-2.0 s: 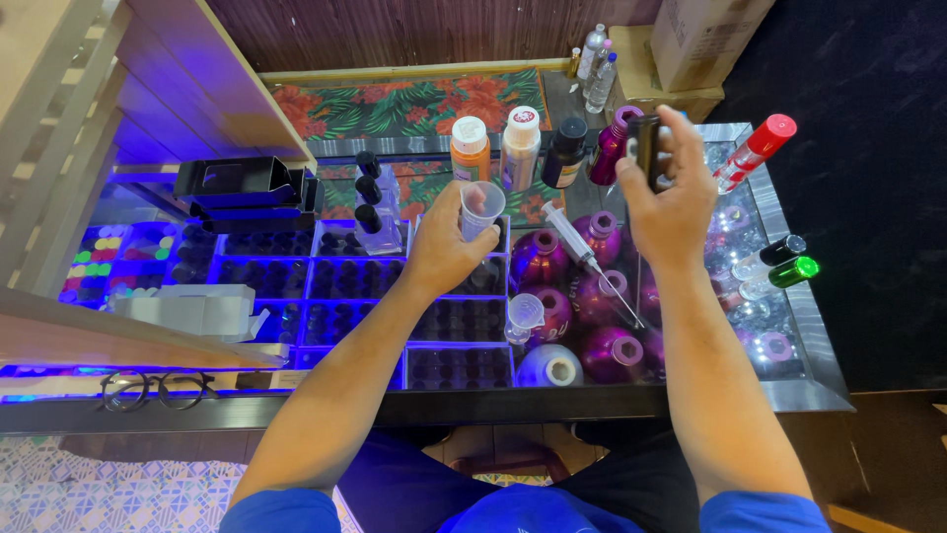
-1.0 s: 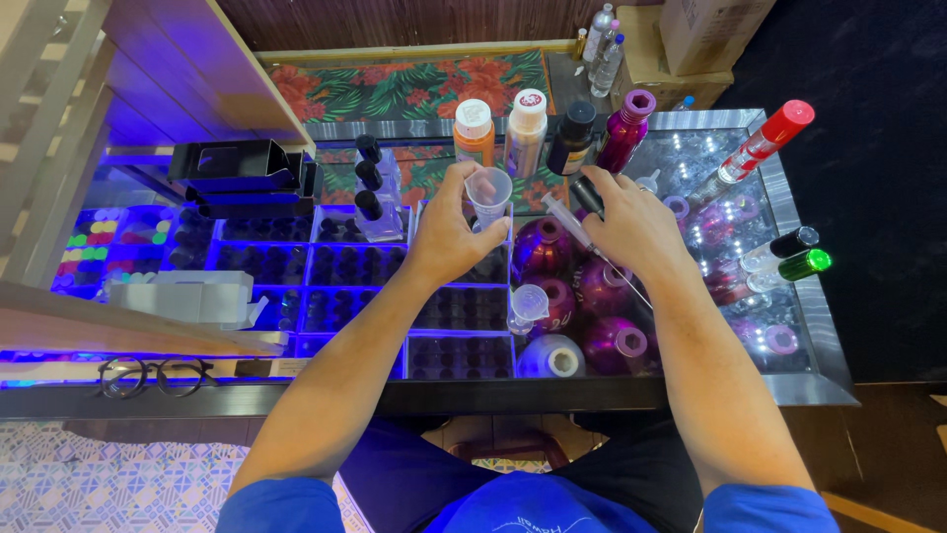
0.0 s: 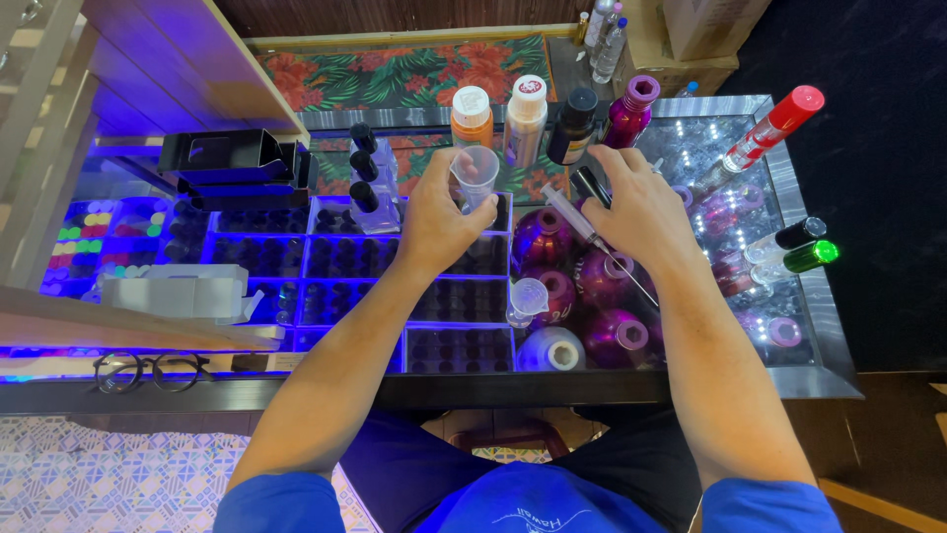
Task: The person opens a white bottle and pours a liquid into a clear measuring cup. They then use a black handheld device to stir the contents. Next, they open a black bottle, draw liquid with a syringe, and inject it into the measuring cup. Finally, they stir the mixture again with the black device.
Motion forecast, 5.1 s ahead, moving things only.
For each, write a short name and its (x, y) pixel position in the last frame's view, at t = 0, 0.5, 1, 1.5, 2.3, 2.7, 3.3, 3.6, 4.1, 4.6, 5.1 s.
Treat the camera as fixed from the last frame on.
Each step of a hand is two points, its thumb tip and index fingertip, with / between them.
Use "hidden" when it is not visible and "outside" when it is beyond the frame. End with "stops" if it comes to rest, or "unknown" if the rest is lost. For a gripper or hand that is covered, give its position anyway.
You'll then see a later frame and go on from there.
large clear measuring cup: (473, 175) (443, 160) stops
black bottle: (571, 132) (571, 132) (571, 132) (571, 132) (568, 138) (532, 195) (520, 224) stops
black bottle cap: (582, 101) (582, 101) (582, 101) (581, 105) (581, 111) (541, 176) (526, 204) (537, 209) (524, 209) (537, 203) (536, 202)
left hand: (494, 201)/(469, 162) (466, 180)/(429, 125) (458, 191)/(407, 118) (514, 321)/(543, 235) (551, 327)/(557, 291) (513, 285)/(527, 224) (533, 249)/(528, 183) (561, 263)/(520, 205) (549, 242)/(519, 205) stops
right hand: (596, 204)/(592, 150) (592, 195)/(587, 137) (589, 196)/(583, 137) (550, 171)/(579, 92) (559, 148)/(588, 97) (529, 226)/(539, 137) (513, 223)/(513, 183) (505, 222)/(533, 198) (524, 215)/(502, 184) (522, 209)/(521, 169) (522, 212)/(518, 176)

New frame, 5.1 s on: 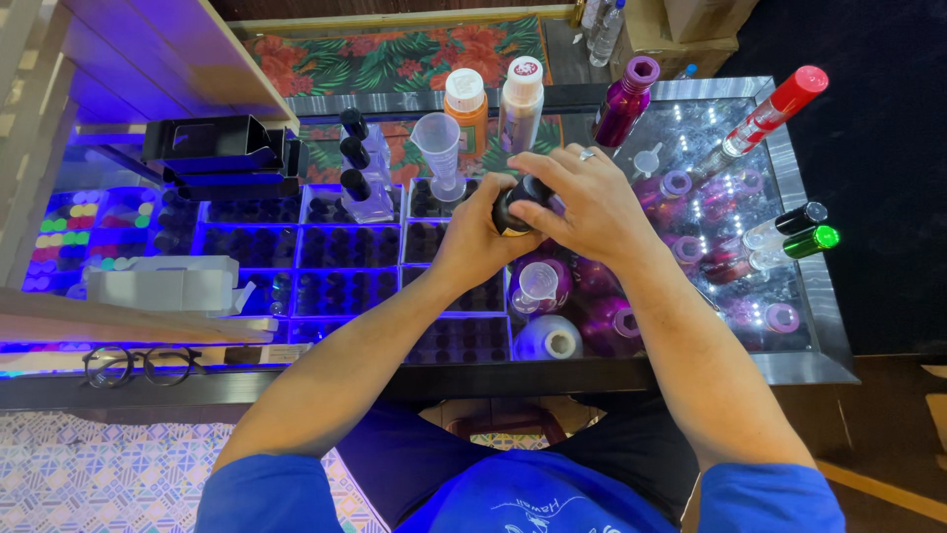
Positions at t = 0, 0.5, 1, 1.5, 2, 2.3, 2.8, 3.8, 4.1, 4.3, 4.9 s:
small translucent bottle plug: hidden (533, 186) (509, 192) (517, 186) (524, 190) stops
left hand: (545, 229)/(518, 192) (545, 229)/(522, 187) (530, 226)/(516, 189) (528, 225)/(523, 181) (523, 227)/(522, 185) (532, 226)/(529, 189) (531, 231)/(528, 189) (544, 230)/(530, 187) (543, 229)/(532, 189) stops
right hand: (518, 200)/(514, 162) (552, 187)/(518, 171) (525, 204)/(537, 192) (541, 186)/(531, 181) (539, 193)/(534, 199) (536, 195)/(527, 201) (537, 195)/(530, 200) (546, 194)/(540, 203) (547, 187)/(538, 196) (542, 196)/(538, 203) (540, 193)/(530, 200)

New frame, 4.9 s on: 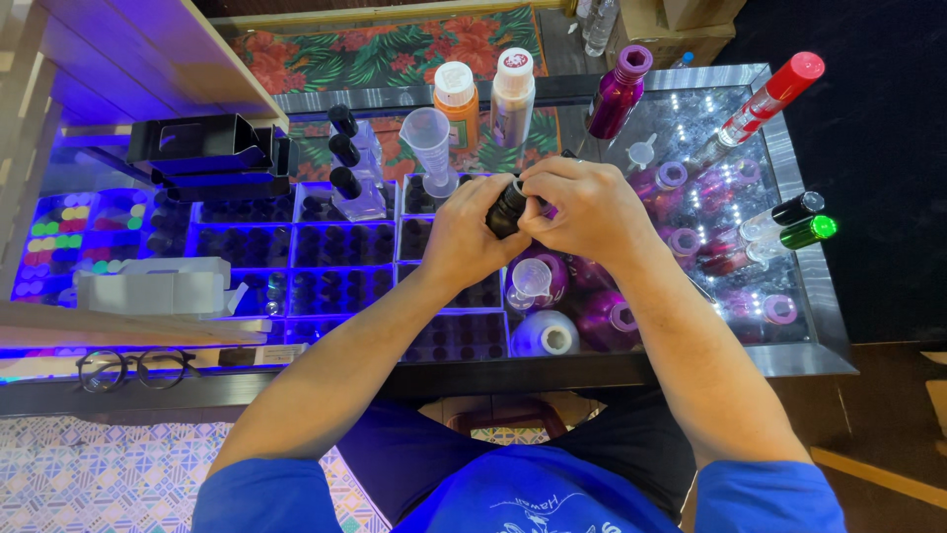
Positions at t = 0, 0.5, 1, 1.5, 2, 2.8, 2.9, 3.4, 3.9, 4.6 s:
black bottle: (506, 210) (505, 209) (507, 208) (507, 210) (506, 206) (508, 208) (508, 207) (508, 205) (505, 204) (501, 192)
small translucent bottle plug: (519, 185) (518, 184) (524, 184) (525, 184) (526, 180) (527, 181) (527, 180) (525, 178) (519, 179) (539, 179)
left hand: (533, 218)/(520, 184) (529, 221)/(519, 180) (530, 226)/(522, 177) (529, 222)/(524, 176) (528, 216)/(520, 171) (534, 226)/(526, 174) (531, 224)/(524, 172) (531, 221)/(520, 171) (536, 214)/(517, 173) (536, 212)/(506, 163)
right hand: (533, 188)/(523, 195) (533, 188)/(524, 195) (536, 188)/(532, 195) (537, 193)/(533, 198) (539, 187)/(532, 191) (539, 190)/(536, 197) (540, 189)/(533, 196) (540, 184)/(531, 191) (529, 186)/(530, 190) (537, 186)/(528, 167)

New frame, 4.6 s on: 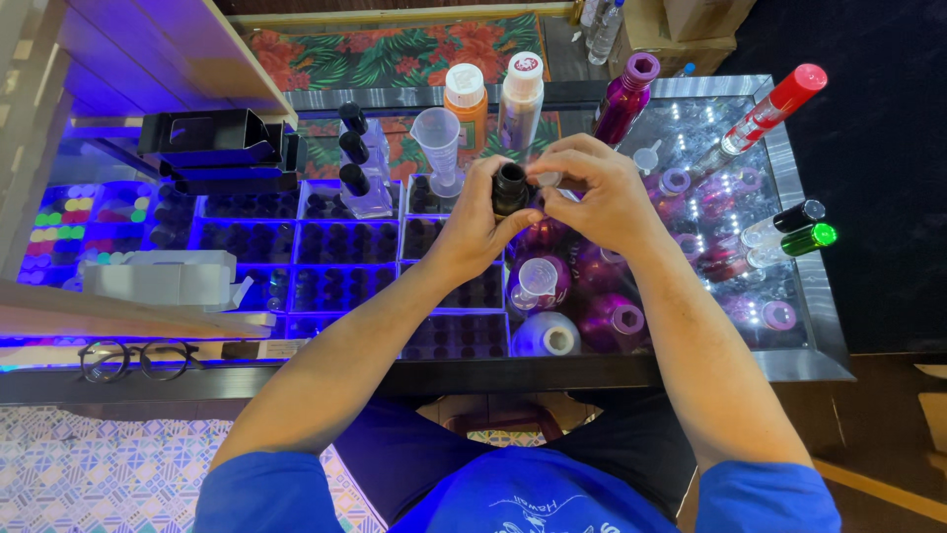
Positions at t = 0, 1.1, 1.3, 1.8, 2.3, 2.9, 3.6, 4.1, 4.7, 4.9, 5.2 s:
black bottle: (509, 191) (505, 198) (505, 196) (507, 192) (505, 208) (516, 215) (521, 221) stops
small translucent bottle plug: (547, 179) (538, 223) stops
clear syringe with long needle: (566, 194) (566, 194) (564, 193) (597, 174) (663, 118) (605, 142) (607, 162) (603, 163) (611, 162) stops
left hand: (543, 212)/(515, 163) (522, 225)/(502, 174) (521, 224)/(501, 176) (533, 216)/(509, 168) (509, 238)/(516, 195) (529, 241)/(537, 188) (535, 244)/(543, 186) (536, 245)/(544, 188) (536, 243)/(545, 194) stops
right hand: (545, 186)/(536, 167) (558, 202)/(559, 170) (555, 213)/(546, 168) (587, 161)/(577, 117) (672, 111)/(720, 81) (611, 140)/(599, 117) (643, 142)/(600, 166) (639, 146)/(600, 167) (642, 150)/(611, 173) stops

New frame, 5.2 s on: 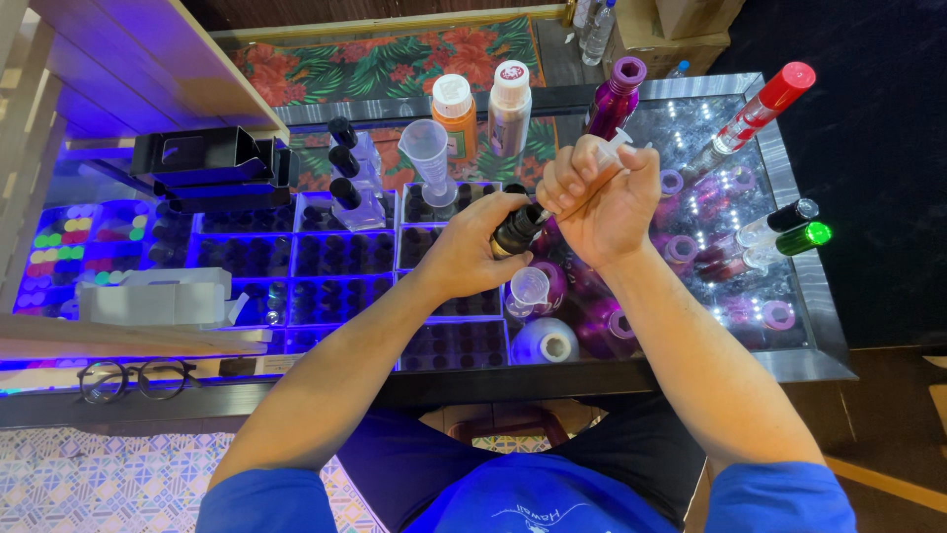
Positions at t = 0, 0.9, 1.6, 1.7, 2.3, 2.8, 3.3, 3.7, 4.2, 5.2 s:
small clear measuring cup: (527, 289) (527, 289) (527, 289) (527, 289) (527, 289) (527, 289) (527, 289) (527, 289) (527, 289) (520, 262)
black bottle: (516, 231) (518, 233) (517, 232) (517, 232) (517, 232) (502, 217) (494, 209) stops
clear syringe with long needle: (589, 173) (592, 175) (592, 174) (592, 174) (591, 174) (610, 148) (609, 149) (622, 142) (634, 132) (627, 143)
left hand: (530, 256)/(536, 205) (538, 259)/(537, 206) (539, 256)/(536, 207) (539, 256)/(536, 207) (534, 256)/(536, 206) (525, 239)/(519, 193) (525, 230)/(504, 180) (520, 231)/(502, 175) (490, 225)/(492, 150) (540, 255)/(550, 227)
right hand: (629, 152)/(597, 179) (648, 140)/(596, 187) (661, 134)/(596, 191) (661, 135)/(595, 191) (659, 134)/(593, 188) (626, 133)/(609, 128) (615, 135)/(615, 132) (637, 119)/(634, 121) (649, 110)/(642, 119) (631, 122)/(702, 57)

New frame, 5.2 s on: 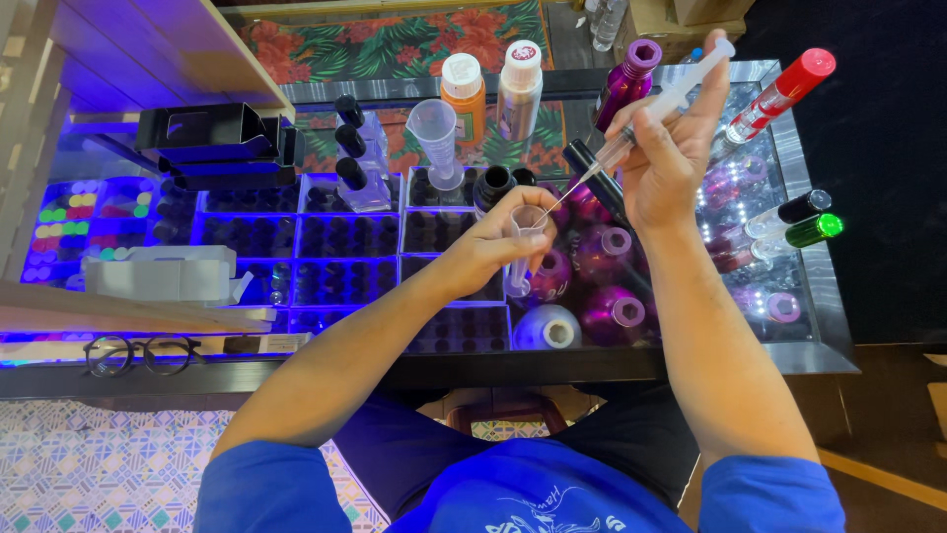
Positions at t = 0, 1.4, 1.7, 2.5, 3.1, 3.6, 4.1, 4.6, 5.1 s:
small clear measuring cup: (524, 246) (527, 251) (527, 251) (528, 250) (528, 250) (528, 247) (532, 250) (554, 274) (552, 276)
clear syringe with long needle: (636, 127) (624, 134) (623, 135) (621, 135) (622, 134) (626, 133) (661, 121) (652, 107) (643, 109)
left hand: (544, 240)/(555, 211) (530, 217)/(549, 219) (527, 210)/(555, 218) (530, 216)/(551, 220) (531, 215)/(552, 219) (532, 220)/(554, 215) (528, 282)/(556, 240) (557, 302)/(581, 258) (504, 311)/(561, 229)
right hand: (641, 105)/(717, 39) (629, 109)/(708, 50) (629, 111)/(701, 51) (628, 109)/(684, 63) (630, 110)/(672, 76) (635, 107)/(677, 74) (665, 106)/(716, 64) (659, 94)/(727, 65) (646, 100)/(718, 69)

